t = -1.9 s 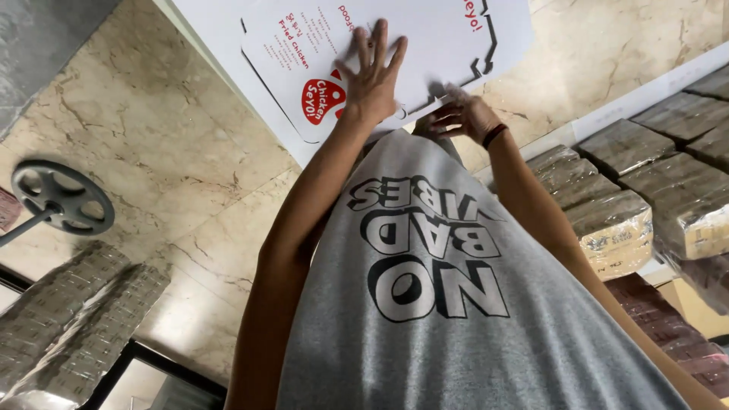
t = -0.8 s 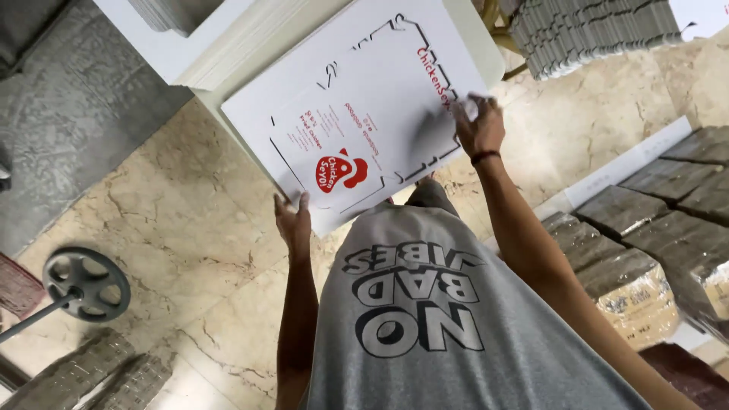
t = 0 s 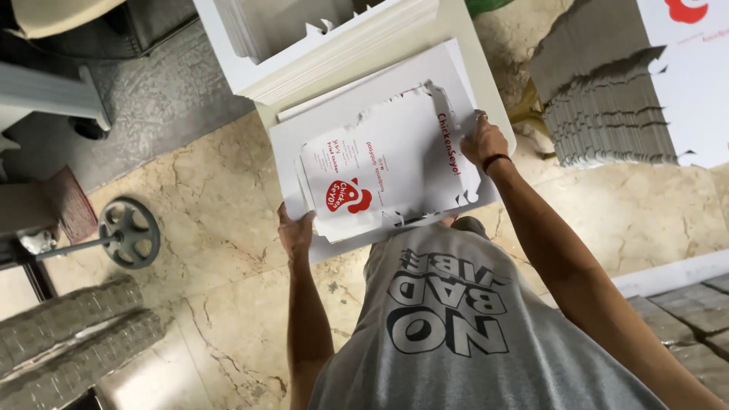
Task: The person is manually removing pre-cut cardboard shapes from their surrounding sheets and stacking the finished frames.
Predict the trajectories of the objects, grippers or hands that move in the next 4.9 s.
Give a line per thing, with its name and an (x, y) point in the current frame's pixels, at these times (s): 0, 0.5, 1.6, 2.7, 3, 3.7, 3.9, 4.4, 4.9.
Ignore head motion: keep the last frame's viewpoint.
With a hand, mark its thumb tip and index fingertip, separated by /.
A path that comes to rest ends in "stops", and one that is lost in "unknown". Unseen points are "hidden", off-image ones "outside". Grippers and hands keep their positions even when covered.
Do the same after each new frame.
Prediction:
white cardboard offcut frame: (378, 157) (331, 94) outside outside stops
die-cut ChickenSeyo box blank: (382, 162) (387, 171) (387, 171) (391, 169) (395, 177) outside outside outside (705, 29)
left hand: (315, 211)/(286, 204) (267, 175)/(228, 175) (274, 90)/(275, 73) (337, 196)/(319, 192) (338, 214)/(326, 191) outside outside outside (474, 113)/(460, 88)
right hand: (462, 142)/(478, 118) (451, 69)/(478, 10) (412, 21)/(411, 10) (467, 168)/(477, 154) (477, 180)/(483, 166) outside outside outside outside

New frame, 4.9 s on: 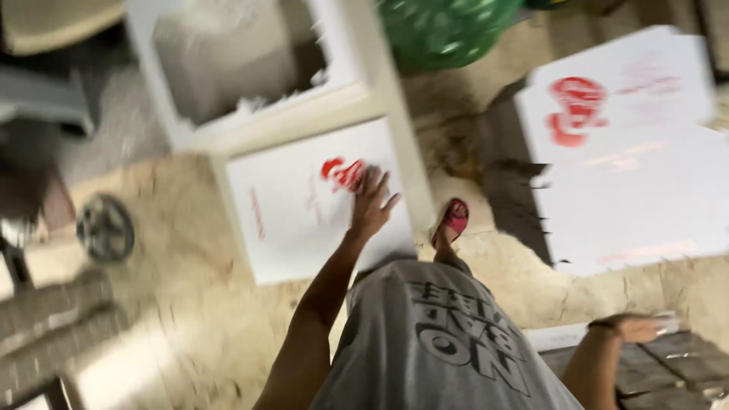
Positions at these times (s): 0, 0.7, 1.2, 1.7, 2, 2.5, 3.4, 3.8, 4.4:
pre-cut ChickenSeyo cardboard sheet: (319, 203) (355, 205) (347, 198) (343, 196) (338, 199) (334, 210) (339, 215) (335, 214) (334, 219)
left hand: (398, 193)/(387, 168) (265, 176)/(256, 158) (262, 177)/(251, 160) (258, 174)/(249, 160) (296, 159)/(293, 151) (311, 148)/(326, 135) (266, 270)/(252, 260) (377, 232)/(384, 195) (378, 231)/(388, 197)
right hand: (669, 319)/(664, 313) (438, 249)/(449, 244) (431, 250)/(439, 243) (415, 254)/(433, 240) (414, 255)/(433, 239) (400, 248)/(426, 238) (411, 255)/(413, 255) (398, 244)/(412, 243) (381, 161)/(396, 174)

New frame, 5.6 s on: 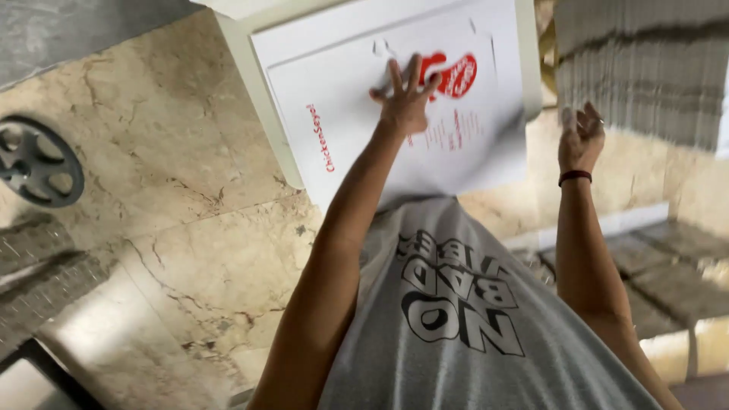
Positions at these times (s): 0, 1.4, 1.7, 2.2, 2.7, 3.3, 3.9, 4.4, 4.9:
pre-cut ChickenSeyo cardboard sheet: (399, 102) (416, 132) (398, 132) (384, 131) (390, 137) (422, 123) (411, 119) (421, 64) (386, 126)
left hand: (420, 119)/(439, 75) (405, 159)/(442, 134) (370, 151)/(406, 153) (353, 166)/(399, 170) (348, 155)/(389, 153) (344, 163)/(379, 116) (376, 70)/(367, 35) (328, 92)/(311, 72) (378, 191)/(387, 193)
right hand: (566, 106)/(579, 104) (451, 204)/(449, 194) (448, 179)/(441, 184) (396, 186)/(400, 194) (402, 187)/(394, 192) (356, 226)/(361, 200) (383, 212)/(398, 209) (444, 177)/(461, 164) (494, 141)/(523, 141)

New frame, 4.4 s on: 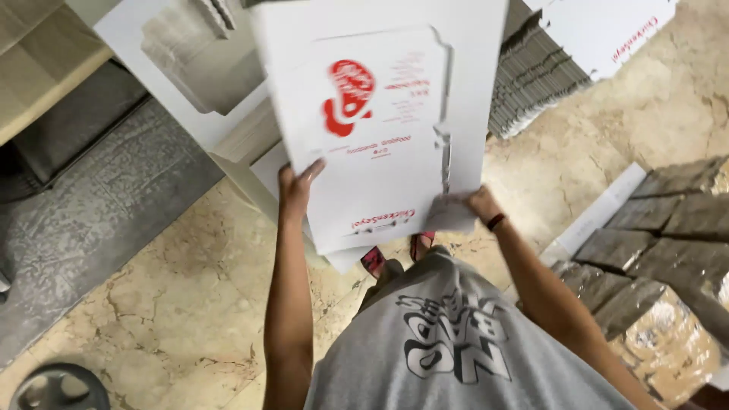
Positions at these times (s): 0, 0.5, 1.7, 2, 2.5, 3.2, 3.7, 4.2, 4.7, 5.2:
pre-cut ChickenSeyo cardboard sheet: (382, 120) (378, 187) (365, 170) (365, 169) (373, 170) (374, 163) (375, 170) (379, 181) (384, 184) (372, 156)
left hand: (329, 153)/(311, 154) (398, 242)/(406, 244) (455, 164)/(426, 133) (441, 167)/(427, 135) (450, 172)/(431, 130) (432, 167)/(435, 132) (421, 180)/(420, 138) (404, 203)/(408, 164) (392, 204)/(406, 165) (360, 235)/(329, 231)
right hand: (443, 196)/(449, 183) (462, 154)/(483, 146) (435, 143)/(460, 134) (450, 148)/(466, 154) (467, 163)/(484, 176) (463, 164)/(472, 172) (460, 169)/(467, 188) (450, 177)/(446, 197) (432, 203)/(427, 209) (459, 181)/(461, 183)

